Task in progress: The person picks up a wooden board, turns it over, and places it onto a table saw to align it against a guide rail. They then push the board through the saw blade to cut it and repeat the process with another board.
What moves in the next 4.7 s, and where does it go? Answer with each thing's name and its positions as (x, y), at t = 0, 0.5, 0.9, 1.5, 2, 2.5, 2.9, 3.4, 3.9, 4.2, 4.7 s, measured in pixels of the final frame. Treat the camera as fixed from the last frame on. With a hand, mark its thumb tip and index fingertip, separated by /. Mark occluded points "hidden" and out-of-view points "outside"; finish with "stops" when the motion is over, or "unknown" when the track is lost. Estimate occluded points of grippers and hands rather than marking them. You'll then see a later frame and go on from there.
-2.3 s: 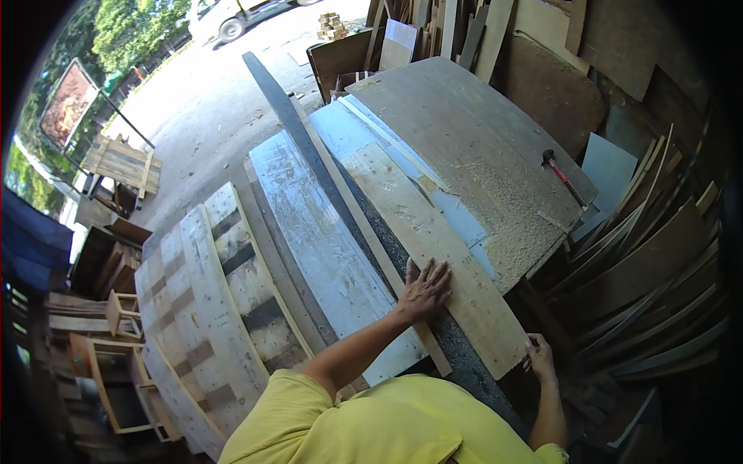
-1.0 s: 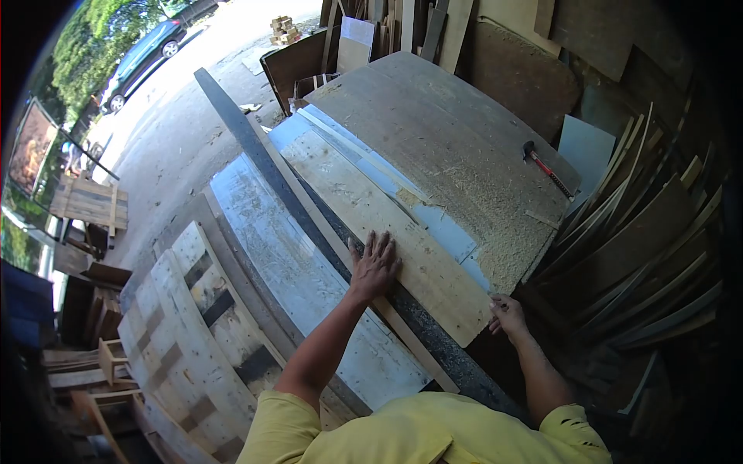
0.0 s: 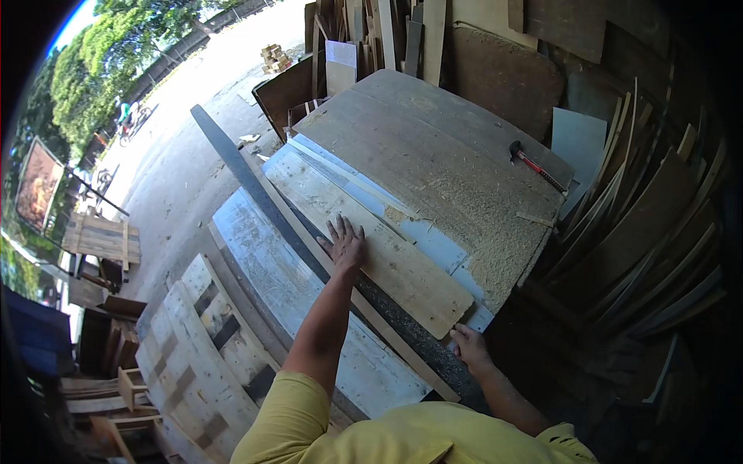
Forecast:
pale wooden board: (368, 235) (355, 231) (345, 223) (328, 208) (317, 202) (308, 189) (285, 174) (298, 184) (487, 226) (641, 163) (552, 277)
left hand: (360, 230)/(346, 217) (351, 222)/(332, 211) (339, 212)/(322, 201) unknown
right hand: (452, 332)/(453, 328) (436, 326)/(438, 323) (419, 314)/(422, 309) (394, 291)/(399, 290) (377, 277)/(382, 276) (354, 255)/(359, 257) (335, 209)/(340, 216) (370, 235)/(377, 217) (676, 314)/(694, 295) (603, 304)/(610, 278) (592, 358)/(589, 367)

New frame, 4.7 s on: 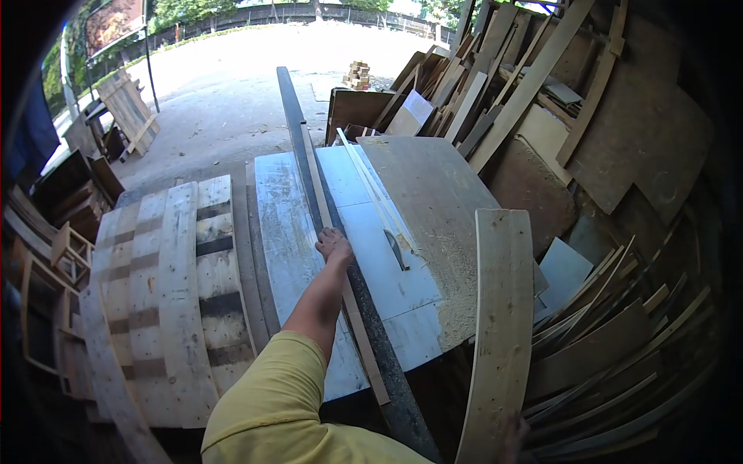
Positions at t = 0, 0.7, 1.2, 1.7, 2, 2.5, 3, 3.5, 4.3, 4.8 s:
pale wooden board: (503, 336) (475, 352) (470, 362) (467, 363) (461, 365) (436, 372) (429, 369) (424, 361) (411, 344) (405, 323)
long thin wooden spacer strip: (337, 249) (377, 281) (378, 292) (391, 294) (393, 315) (394, 337) (356, 234) stops
left hand: (343, 244)/(333, 231) (383, 285)/(379, 296) (388, 319)/(396, 309) (400, 315)/(405, 315) (402, 350)/(411, 350) (436, 443)/(436, 439) (418, 346)/(423, 325) (379, 304)/(381, 280) unknown
right hand: (514, 413)/(508, 423) (507, 407)/(510, 422) (502, 410)/(507, 423) (504, 410)/(510, 423) (502, 411)/(509, 424) (481, 412)/(486, 423) (465, 411)/(469, 415) (461, 408)/(466, 412) (450, 385)/(456, 396) (439, 360)/(446, 372)

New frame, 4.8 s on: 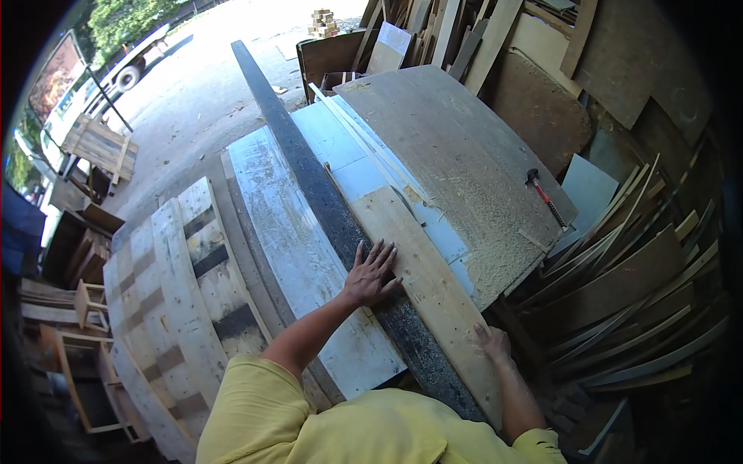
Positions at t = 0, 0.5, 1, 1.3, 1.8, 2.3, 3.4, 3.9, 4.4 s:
pale wooden board: (432, 292) (432, 291) (432, 292) (424, 282) (412, 263) (410, 257) (398, 238) (389, 219) (373, 197)
right hand: (476, 325)/(485, 333) (481, 320)/(486, 326) (504, 361)/(507, 372) (498, 351)/(502, 362) (484, 328)/(490, 343) (475, 313)/(482, 328) (487, 331)/(484, 324) (472, 308)/(471, 300) (455, 281)/(453, 274)

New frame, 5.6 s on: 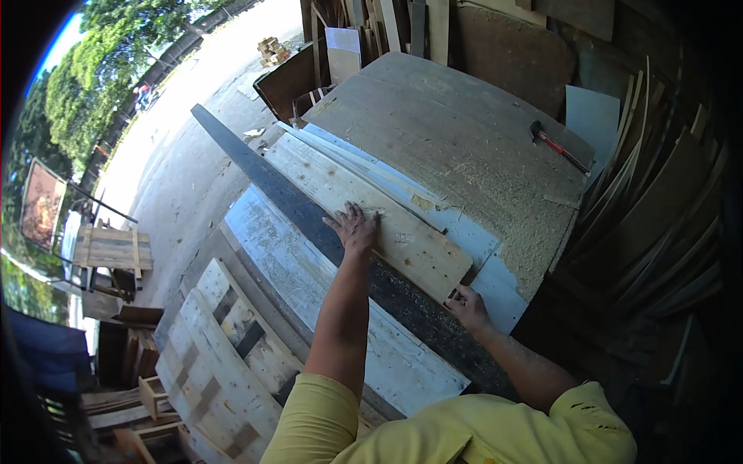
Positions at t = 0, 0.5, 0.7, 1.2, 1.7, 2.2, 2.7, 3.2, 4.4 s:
pale wooden board: (369, 216) (356, 207) (354, 203) (344, 198) (331, 186) (304, 174) (294, 168) (383, 163) (630, 297)
left hand: (375, 214)/(351, 203) (361, 205)/(339, 196) unknown
right hand: (446, 301)/(454, 299) (430, 291)/(439, 289) (426, 288)/(434, 284) (413, 278)/(423, 278) (392, 262)/(401, 261) (364, 211)/(369, 220) (340, 179)/(345, 192) (506, 172)/(512, 146) (701, 363)/(692, 357)

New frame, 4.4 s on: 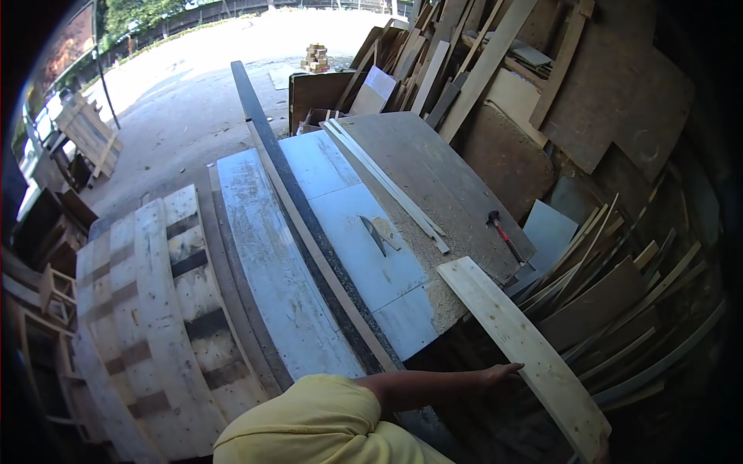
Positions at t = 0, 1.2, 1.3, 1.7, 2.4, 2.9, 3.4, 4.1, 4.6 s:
pale wooden board: (532, 354) (407, 356) (383, 394) outside (133, 431) (124, 422) (147, 440) hidden hidden
wooden board with knots and nail holes: (107, 400) (107, 400) (107, 400) (107, 400) (107, 400) (107, 400) (154, 430) (153, 447) (153, 425)
left hand: (523, 363)/(523, 374) (425, 337)/(421, 308) (404, 360)/(398, 327) (286, 416)/(275, 382) (241, 450)/(214, 419) (242, 448)/(217, 416) outside outside outside
right hand: (603, 424)/(593, 421) (484, 364)/(457, 344) (496, 366)/(453, 351) (309, 383)/(310, 367) (241, 381)/(256, 359) (227, 373)/(240, 351) (225, 373)/(241, 345) (204, 395)/(205, 368) outside

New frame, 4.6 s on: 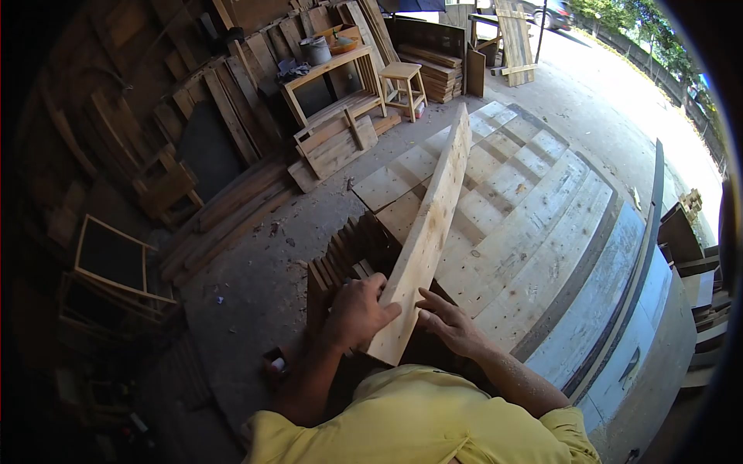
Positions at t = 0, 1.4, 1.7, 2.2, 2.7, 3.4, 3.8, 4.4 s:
wooden board with knots and nail holes: (432, 226) (505, 212) (513, 213) (551, 246) (575, 240) (560, 229) (538, 221) (525, 272)
left hand: (398, 307)/(387, 289) (467, 227)/(506, 227) (479, 217)/(502, 221) (587, 350)/(572, 294) (537, 261)/(540, 258) (523, 246)/(535, 238) (495, 251)/(450, 203) (513, 333)/(510, 314)
right hand: (422, 313)/(422, 292) (620, 239)/(557, 231) (614, 249)/(563, 236) (619, 329)/(574, 297) (648, 296)/(618, 267) (650, 287)/(614, 254) (647, 278)/(599, 251) (549, 329)/(531, 342)

